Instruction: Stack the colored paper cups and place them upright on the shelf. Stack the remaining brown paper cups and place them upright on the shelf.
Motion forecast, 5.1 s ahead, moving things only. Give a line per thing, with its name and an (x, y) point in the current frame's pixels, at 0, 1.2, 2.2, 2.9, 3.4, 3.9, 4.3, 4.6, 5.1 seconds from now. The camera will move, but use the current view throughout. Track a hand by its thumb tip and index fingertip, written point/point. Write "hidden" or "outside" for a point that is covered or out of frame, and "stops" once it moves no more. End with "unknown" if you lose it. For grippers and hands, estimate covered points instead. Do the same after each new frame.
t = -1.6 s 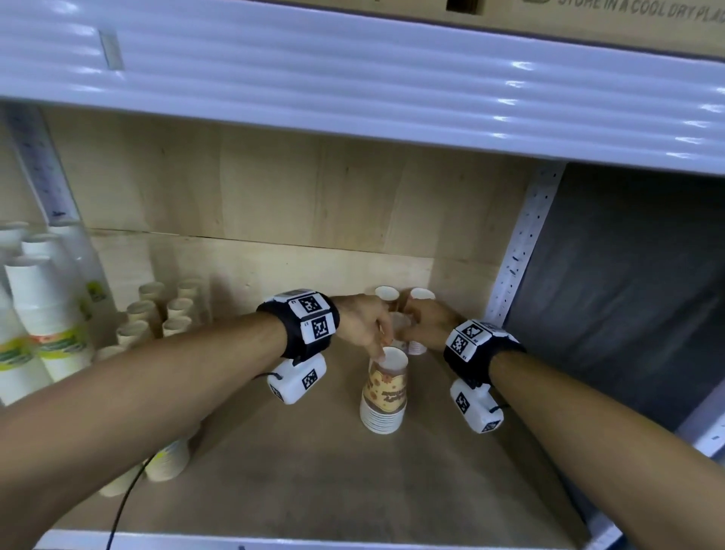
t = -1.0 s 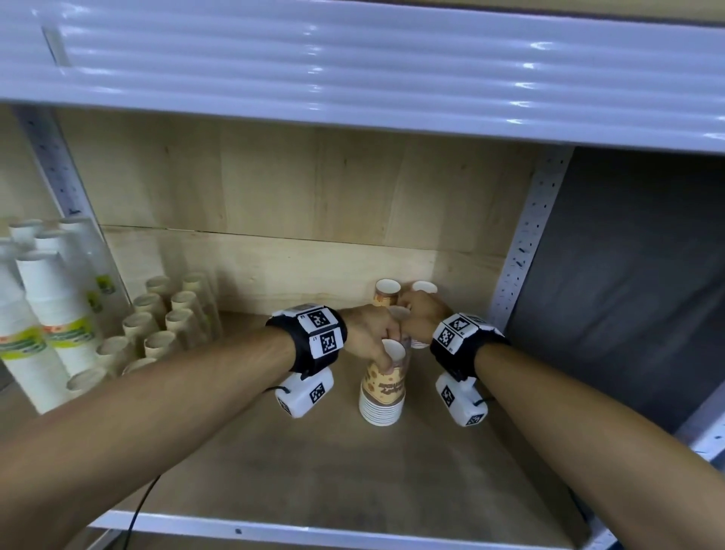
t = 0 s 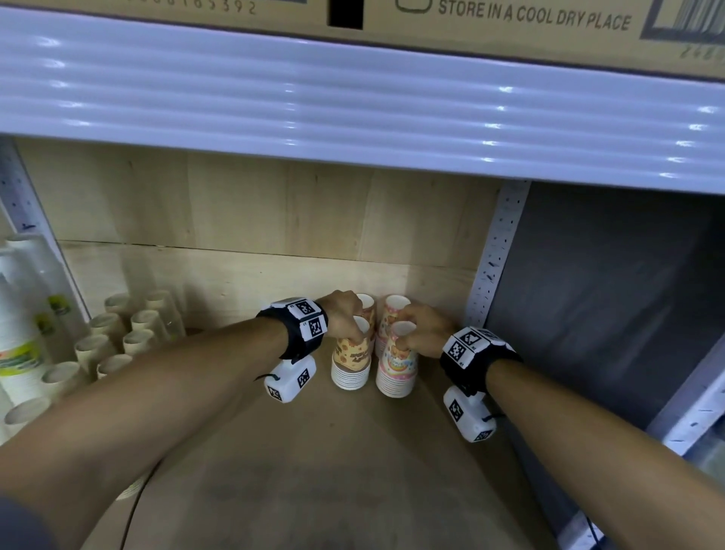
yellow patterned cup stack: (352, 356) (356, 357) (328, 367) stops
pink patterned cup stack: (398, 361) (394, 356) (330, 368) stops
brown paper cup stack: (28, 416) (28, 416) (28, 416) (28, 416) (13, 497) (84, 468) (179, 367) (212, 321) (237, 313)
brown paper cup stack: (83, 433) (83, 433) (83, 433) (83, 433) (52, 500) (140, 459) (225, 366) (256, 323) (260, 314)
left hand: (362, 339)/(358, 321) (374, 338)/(371, 323) (242, 311)/(240, 291) (33, 412)/(51, 392) (42, 430)/(60, 406) (114, 390)/(126, 372) (196, 322)/(205, 315) (236, 288)/(233, 279) (254, 277)/(256, 270)
right hand: (395, 345)/(395, 327) (395, 334)/(394, 320) (261, 314)/(265, 297) (48, 411)/(76, 400) (69, 413)/(85, 400) (153, 383)/(160, 368) (239, 326)/(243, 314) (270, 295)/(275, 285) (270, 283)/(273, 283)

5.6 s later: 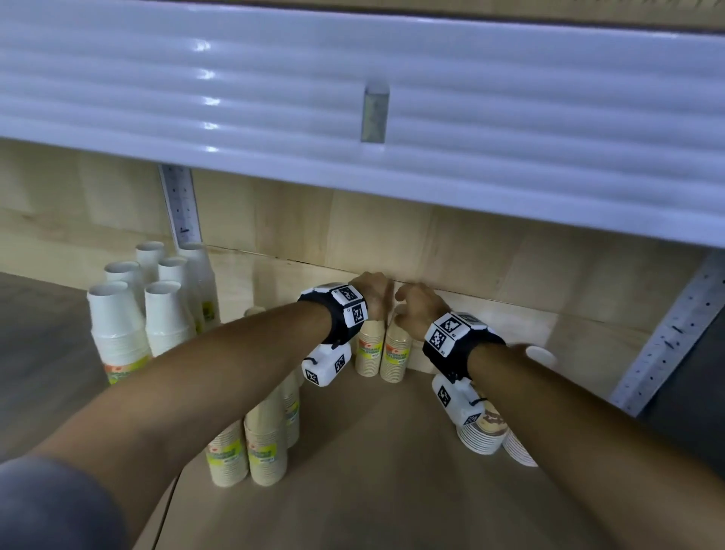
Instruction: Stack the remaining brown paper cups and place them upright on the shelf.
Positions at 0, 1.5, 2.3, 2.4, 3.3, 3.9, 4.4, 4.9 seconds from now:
brown paper cup stack: (227, 454) (216, 452) (249, 454) (267, 448) (358, 365) (365, 363) (364, 364) (361, 378)
brown paper cup stack: (266, 442) (251, 468) (287, 492) (306, 485) (421, 388) (419, 363) (418, 367) (407, 419)
left hand: (384, 306)/(385, 302) (226, 407)/(225, 384) (260, 394)/(268, 377) (280, 387)/(287, 373) (368, 332)/(374, 319) (377, 329)/(380, 321) (378, 332)/(381, 318) (343, 316)/(345, 296)
right hand: (401, 312)/(397, 299) (244, 409)/(246, 389) (295, 407)/(300, 390) (314, 400)/(318, 382) (427, 345)/(431, 339) (430, 320)/(429, 316) (431, 315)/(426, 309) (391, 313)/(388, 301)

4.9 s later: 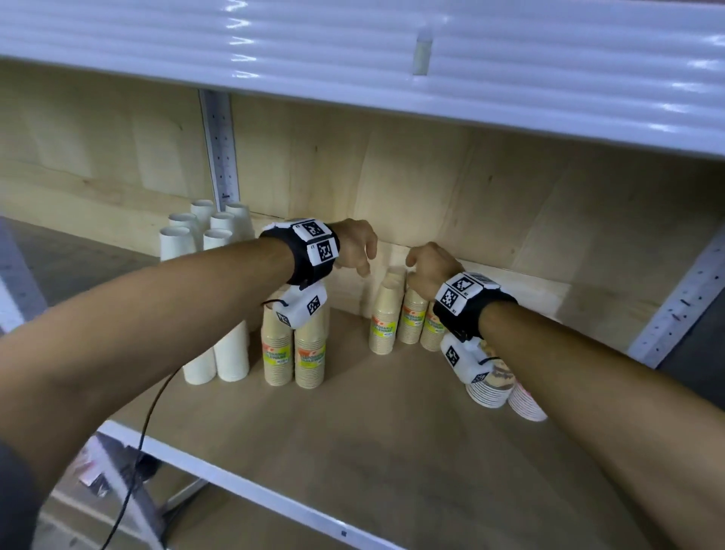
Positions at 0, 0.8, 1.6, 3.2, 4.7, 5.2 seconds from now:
brown paper cup stack: (276, 349) (275, 350) (290, 348) (409, 327) (417, 293) (417, 293)
brown paper cup stack: (310, 353) (307, 355) (322, 355) (435, 336) (442, 305) (442, 305)
brown paper cup stack: hidden hidden hidden (289, 351) hidden (286, 331)
left hand: (368, 271)/(371, 255) (285, 309)/(284, 306) (301, 307)/(307, 299) (420, 292)/(430, 292) unknown
right hand: (411, 273)/(409, 263) (297, 318)/(304, 315) (319, 322)/(326, 312) (438, 305)/(438, 302) (305, 293)/(313, 298) (314, 295)/(312, 298)

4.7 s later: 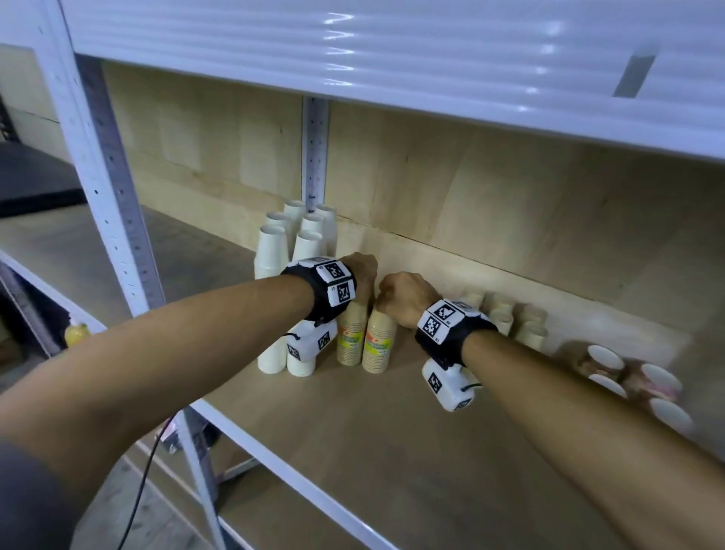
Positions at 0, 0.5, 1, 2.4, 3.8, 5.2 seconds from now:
brown paper cup stack: hidden (357, 337) (408, 347) (446, 360) stops
brown paper cup stack: (378, 341) (385, 346) (441, 366) (474, 359) stops
brown paper cup stack: hidden hidden hidden (358, 330) (362, 321) (472, 392)
brown paper cup stack: hidden hidden hidden (386, 340) (388, 323) (534, 414)
right hand: (380, 301)/(387, 308) (390, 305)/(387, 308) (446, 322)/(449, 310) (470, 301)/(476, 291) (388, 296)/(391, 290) (535, 374)/(535, 361)

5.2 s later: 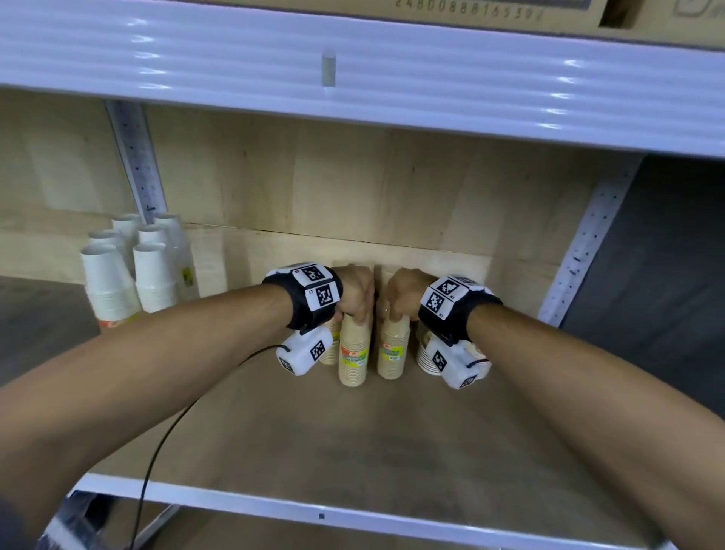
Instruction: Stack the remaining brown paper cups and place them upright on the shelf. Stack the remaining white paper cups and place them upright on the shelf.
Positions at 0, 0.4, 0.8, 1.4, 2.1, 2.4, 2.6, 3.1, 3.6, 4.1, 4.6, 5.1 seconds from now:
white paper cup stack: (113, 301) (113, 301) (113, 301) (113, 301) (78, 336) (79, 340) (85, 338) (169, 291) (241, 256) (245, 254) (248, 252) (247, 298)
white paper cup stack: (159, 286) (159, 286) (159, 286) (159, 286) (116, 329) (124, 333) (125, 333) (204, 288) (268, 256) (276, 255) (271, 253) (272, 287)
left hand: (363, 322)/(367, 313) (366, 321)/(369, 313) (368, 313)/(367, 304) (238, 211)/(237, 197) (110, 261)/(118, 248) (111, 268)/(121, 256) (115, 267)/(126, 255) (191, 227)/(201, 216) (250, 212)/(260, 201) unknown
right hand: (394, 317)/(394, 307) (391, 308)/(390, 299) (392, 294)/(389, 286) (261, 221)/(268, 213) (117, 257)/(137, 255) (136, 265)/(134, 256) (137, 266)/(137, 255) (207, 233)/(213, 219) (274, 223)/(280, 209) (285, 214)/(289, 205) (277, 203)/(282, 195) (192, 194)/(198, 181)

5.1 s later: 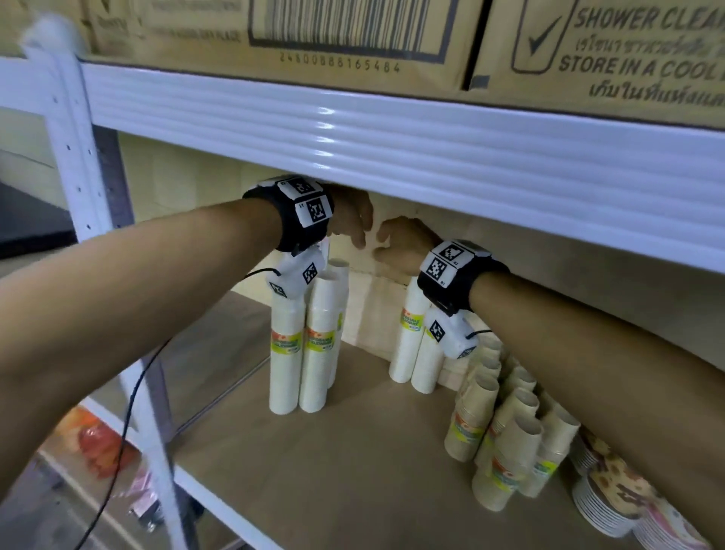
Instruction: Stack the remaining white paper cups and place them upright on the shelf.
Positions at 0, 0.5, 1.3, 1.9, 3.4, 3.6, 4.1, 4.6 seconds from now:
white paper cup stack: (285, 346) (286, 345) (292, 353) (364, 354) (371, 344) stops
white paper cup stack: (319, 344) (319, 345) (325, 357) (401, 365) (409, 360) stops
white paper cup stack: (336, 318) (336, 318) (336, 318) (336, 318) (336, 318) (336, 318) (322, 326) (323, 327)
left hand: (365, 247)/(361, 235) (300, 277)/(296, 266) (310, 287)/(318, 277) (387, 293)/(400, 286) (404, 252)/(415, 236) (369, 244)/(378, 226) (318, 266)/(325, 246) (310, 274)/(320, 261)
right hand: (374, 251)/(378, 237) (315, 278)/(319, 269) (326, 292)/(331, 281) (406, 302)/(415, 289) (412, 270)/(427, 258) (385, 259)/(395, 248) (323, 270)/(336, 241) (325, 281)/(334, 266)

